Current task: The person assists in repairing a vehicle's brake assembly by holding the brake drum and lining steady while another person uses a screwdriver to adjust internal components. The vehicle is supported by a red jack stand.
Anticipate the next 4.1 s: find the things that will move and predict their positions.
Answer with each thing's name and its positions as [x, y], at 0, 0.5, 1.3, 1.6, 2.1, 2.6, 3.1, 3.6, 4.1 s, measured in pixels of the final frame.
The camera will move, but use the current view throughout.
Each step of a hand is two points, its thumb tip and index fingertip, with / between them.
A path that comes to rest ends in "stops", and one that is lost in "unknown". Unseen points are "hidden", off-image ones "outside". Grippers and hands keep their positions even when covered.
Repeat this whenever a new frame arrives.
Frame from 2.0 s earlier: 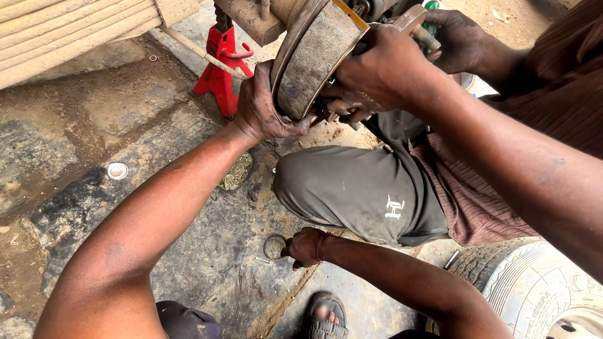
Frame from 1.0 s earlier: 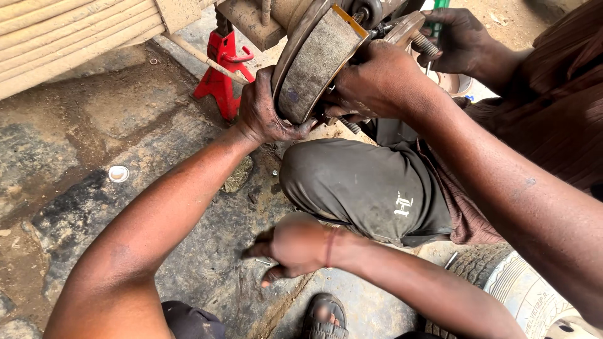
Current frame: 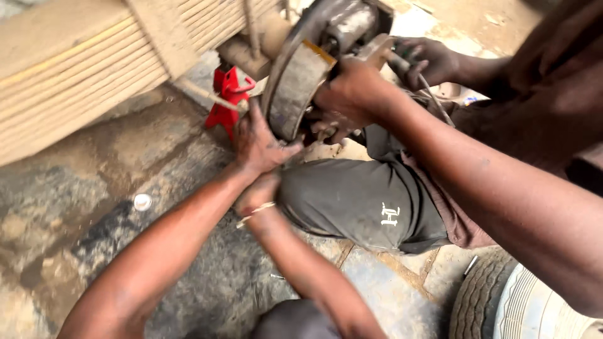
left hand: [296, 147]/[252, 100] [300, 154]/[254, 104] [297, 153]/[255, 105] [299, 149]/[267, 108] [301, 147]/[272, 106] [294, 139]/[259, 107] [293, 151]/[260, 111] [288, 142]/[258, 106] [285, 151]/[245, 103]
right hand: [327, 136]/[337, 107] [348, 95]/[334, 84] [334, 94]/[320, 92] [337, 84]/[324, 83] [325, 91]/[303, 105] [322, 132]/[302, 117] [332, 129]/[319, 125] [368, 78]/[345, 77] [367, 74]/[350, 74]

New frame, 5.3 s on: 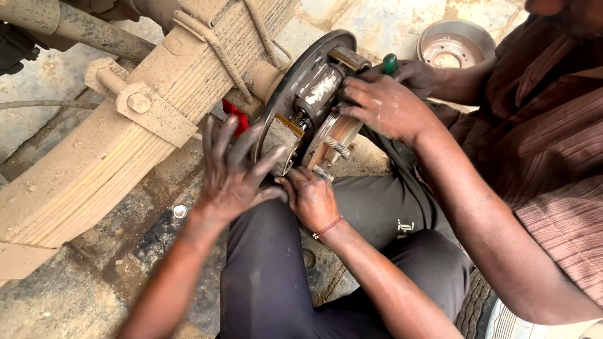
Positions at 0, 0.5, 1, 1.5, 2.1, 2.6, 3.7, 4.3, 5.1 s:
left hand: [285, 184]/[276, 144] [305, 160]/[297, 126] [312, 139]/[301, 125] [308, 129]/[299, 127] [310, 133]/[297, 132] [312, 131]/[304, 125] [306, 137]/[280, 111] [299, 155]/[256, 108] [303, 157]/[264, 113]
right hand: [282, 182]/[287, 178] [279, 183]/[286, 178] [296, 187]/[296, 181] [294, 183]/[298, 183] [296, 185]/[299, 183] [297, 187]/[303, 185] [411, 37]/outside outside [352, 181]/[358, 174]

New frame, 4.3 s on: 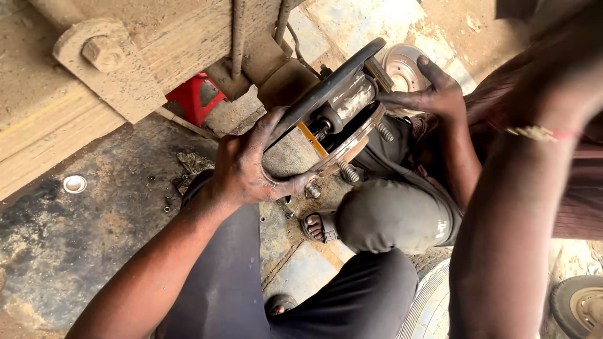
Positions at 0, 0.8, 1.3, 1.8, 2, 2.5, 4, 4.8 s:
left hand: [307, 170]/[278, 102] [312, 174]/[285, 111] [314, 178]/[287, 117] stops
right hand: outside [358, 212]/[366, 204] [338, 210]/[345, 203] [317, 207]/[320, 202] [316, 208]/[320, 202] [315, 209]/[319, 202] stops

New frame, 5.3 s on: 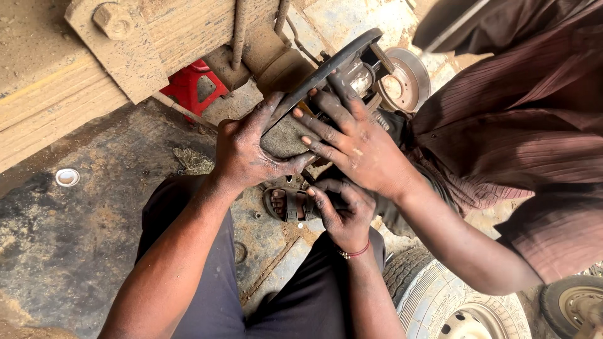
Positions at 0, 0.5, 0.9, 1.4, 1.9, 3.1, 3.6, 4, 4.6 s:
right hand: [312, 190]/[318, 186] [297, 229]/[303, 221] [296, 247]/[304, 235] [293, 251]/[300, 237] [296, 248]/[302, 235] [298, 247]/[303, 233] [297, 247]/[302, 233] [298, 248]/[302, 233] [305, 238]/[307, 223]

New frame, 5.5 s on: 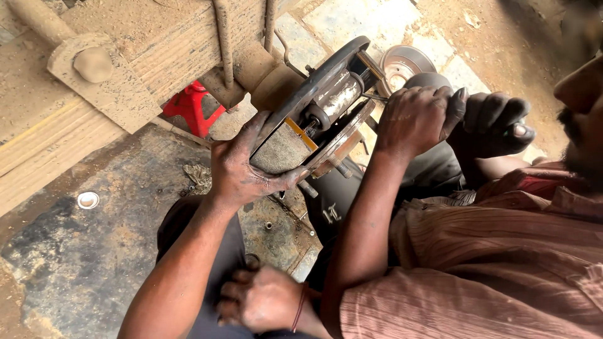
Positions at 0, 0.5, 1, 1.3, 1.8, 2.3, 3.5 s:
left hand: [300, 168]/[269, 113] [303, 166]/[272, 110] [306, 170]/[274, 113] [306, 170]/[275, 111] [305, 186]/[270, 120] [302, 197]/[276, 130] [288, 183]/[243, 145]
right hand: [375, 107]/[381, 100] outside/[233, 320] outside/[232, 332] outside/[237, 336] [277, 306]/[279, 284] [303, 230]/[327, 212] [299, 195]/[296, 185]

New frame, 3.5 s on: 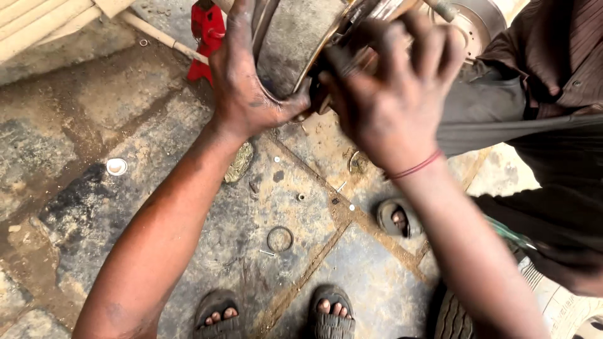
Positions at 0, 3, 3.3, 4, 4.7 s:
small silver retainer washer: [351, 207] [351, 207] [351, 207] [352, 127] [348, 83]
thin metal pin: [340, 187] [349, 183] hidden hidden [322, 101]
right hand: [332, 74]/[328, 53] [360, 189]/[356, 183] [355, 190]/[353, 182] [350, 131]/[353, 122] [345, 100]/[351, 94]

